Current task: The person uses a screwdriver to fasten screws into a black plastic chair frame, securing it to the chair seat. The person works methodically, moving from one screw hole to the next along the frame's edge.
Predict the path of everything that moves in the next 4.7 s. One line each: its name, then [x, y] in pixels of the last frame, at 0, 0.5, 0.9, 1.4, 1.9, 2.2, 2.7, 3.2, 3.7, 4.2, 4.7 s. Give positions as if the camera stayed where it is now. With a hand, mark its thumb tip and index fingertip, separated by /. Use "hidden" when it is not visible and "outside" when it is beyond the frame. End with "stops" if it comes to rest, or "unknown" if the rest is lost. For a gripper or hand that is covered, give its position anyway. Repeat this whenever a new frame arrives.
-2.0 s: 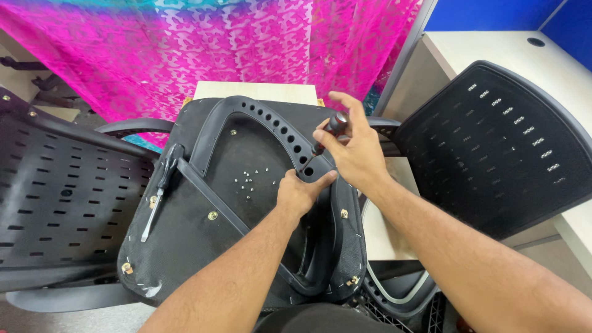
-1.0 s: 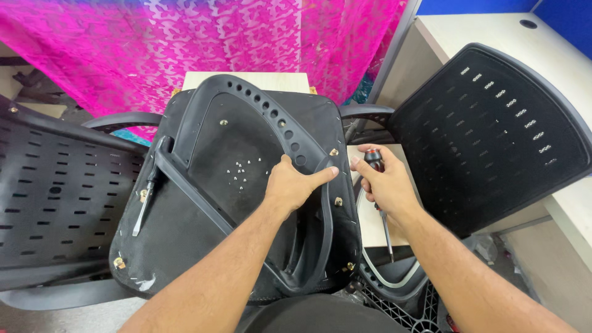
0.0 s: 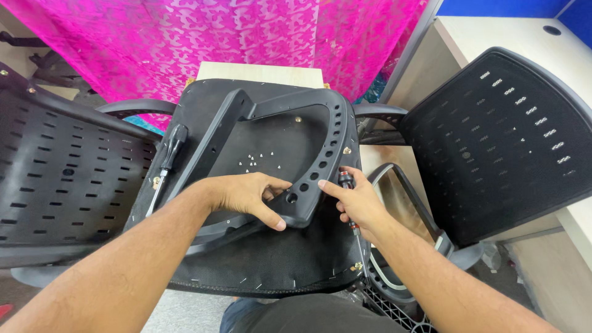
black plastic armrest frame: [326, 157] [320, 163] [319, 172] stops
red and black screwdriver: [352, 215] [340, 194] [353, 202] [371, 171] [354, 134] [350, 138] [348, 136] [350, 133] [352, 132] [359, 129] [369, 129]
small metal screw: hidden hidden hidden hidden [275, 154] [276, 156] [273, 152] [274, 146] [277, 143] [285, 147] [293, 150]
left hand: [279, 228]/[291, 189] [259, 233]/[269, 191] [225, 172]/[227, 171] [249, 175]/[248, 168] [265, 158]/[270, 155] [272, 157]/[278, 156] [267, 152]/[276, 151] [268, 148]/[273, 145] [273, 147]/[275, 141] [284, 151]/[283, 138] [274, 162]/[266, 146]
right hand: [321, 185]/[339, 170] [313, 197]/[329, 182] [347, 169]/[338, 157] [391, 130]/[380, 112] [401, 117]/[400, 107] [394, 120]/[394, 112] [390, 119]/[395, 107] [389, 117]/[404, 113] [377, 121]/[407, 107] [384, 119]/[411, 107] [392, 116]/[426, 98]

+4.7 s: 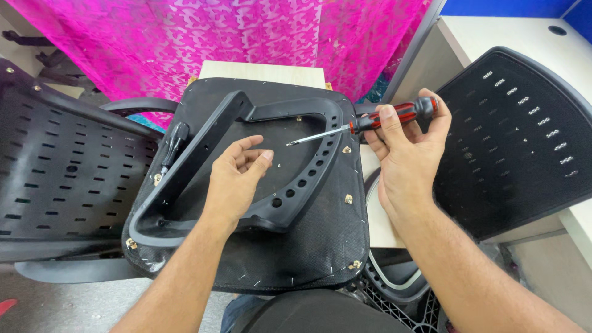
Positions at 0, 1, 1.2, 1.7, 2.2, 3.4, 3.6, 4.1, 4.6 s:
black plastic armrest frame: [315, 167] [305, 174] [305, 175] [330, 176] stops
red and black screwdriver: [365, 123] [353, 118] [357, 119] [383, 127] [401, 129] [397, 125] [398, 126] [382, 116] [362, 113]
small metal screw: [289, 144] [309, 155] [310, 154] hidden hidden [327, 151] [331, 150] [326, 161] [328, 162]
left hand: [270, 157]/[263, 141] [288, 225]/[269, 189] [289, 226]/[269, 191] [300, 169]/[300, 167] [315, 162]/[313, 160] [323, 152]/[324, 154] [326, 149]/[328, 149] [324, 164]/[321, 156] [329, 166]/[328, 162]
right hand: [388, 110]/[422, 92] [353, 111]/[391, 68] [364, 109]/[402, 69] [389, 113]/[435, 82] [408, 117]/[457, 86] [391, 126]/[456, 89] [399, 122]/[465, 86] [375, 119]/[426, 68] [351, 121]/[385, 62]

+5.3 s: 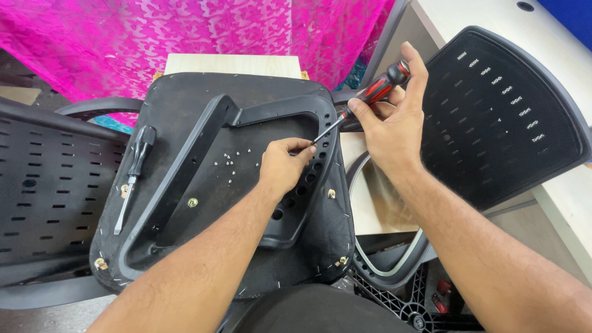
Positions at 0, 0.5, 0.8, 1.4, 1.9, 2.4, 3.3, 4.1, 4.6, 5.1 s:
red and black screwdriver: [359, 102] [369, 98] [371, 101] [372, 99] [375, 99] [370, 101] [322, 106] [316, 99] [323, 100] [310, 108]
small metal screw: [313, 143] [313, 136] [314, 138] [311, 137] [309, 132] [317, 140] [316, 154] stops
left hand: [313, 150]/[312, 147] [311, 145]/[315, 141] [313, 146]/[314, 139] [307, 142]/[310, 139] [308, 136]/[307, 132] [312, 148]/[314, 141] [314, 159]/[313, 153] [311, 160]/[315, 162] stops
right hand: [356, 103]/[408, 47] [370, 96]/[428, 46] [372, 96]/[431, 55] [374, 95]/[421, 49] [374, 100]/[445, 54] [364, 106]/[429, 49] [317, 126]/[322, 55] [301, 106]/[308, 56] [314, 90]/[318, 64] [305, 101]/[293, 65]

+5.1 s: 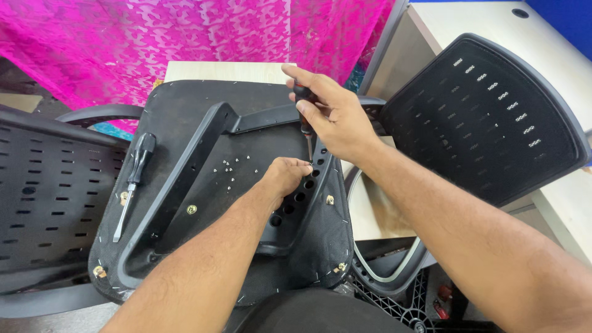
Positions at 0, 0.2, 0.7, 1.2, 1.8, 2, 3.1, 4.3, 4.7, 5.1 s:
red and black screwdriver: [306, 118] [315, 111] [313, 114] [314, 123] [312, 112] [304, 124] [315, 121] [311, 123] [308, 123] [308, 116]

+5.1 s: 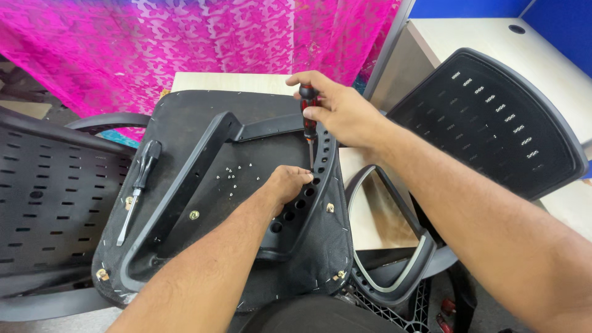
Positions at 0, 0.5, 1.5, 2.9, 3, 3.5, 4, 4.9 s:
black plastic armrest frame: [314, 187] [313, 185] [313, 192] [297, 221] [291, 226] [257, 227] [244, 222] [253, 237]
red and black screwdriver: [309, 124] [304, 129] [330, 102] [372, 222] [372, 231] [356, 243] [356, 242] [335, 158]
left hand: [311, 177]/[316, 179] [311, 176]/[315, 178] [315, 184]/[303, 182] [255, 252]/[278, 211] [250, 254]/[276, 215] [242, 223]/[245, 197] [254, 180]/[255, 173] [253, 185]/[261, 181]
right hand: [303, 117]/[285, 86] [296, 122]/[288, 88] [319, 96]/[334, 49] [344, 200]/[362, 182] [344, 209]/[363, 192] [325, 226]/[344, 214] [322, 229]/[338, 212] [381, 141]/[377, 130]

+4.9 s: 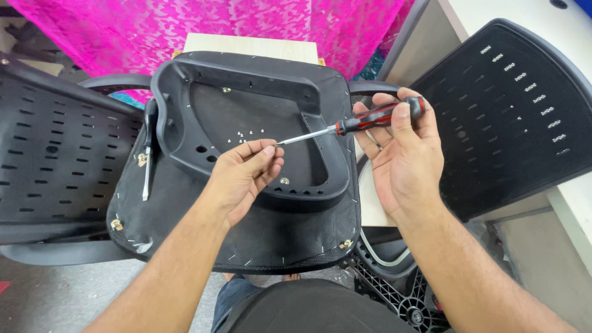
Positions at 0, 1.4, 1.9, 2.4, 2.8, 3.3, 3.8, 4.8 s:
black plastic armrest frame: [263, 192] [263, 192] [263, 192] [250, 182] stops
red and black screwdriver: [355, 123] [373, 119] [401, 114] [370, 127] [352, 126] [348, 126] [355, 134] [341, 133]
small metal screw: [278, 144] [294, 133] [320, 139] [330, 181] stops
left hand: [268, 148]/[275, 145] [287, 131]/[294, 128] [313, 153]/[302, 139] [337, 207]/[317, 186] stops
right hand: [406, 106]/[402, 95] [388, 110]/[436, 88] [415, 106]/[477, 73] [363, 134]/[399, 63] [342, 140]/[368, 66] [342, 119]/[352, 74] [348, 115]/[360, 83] [331, 117]/[337, 74]

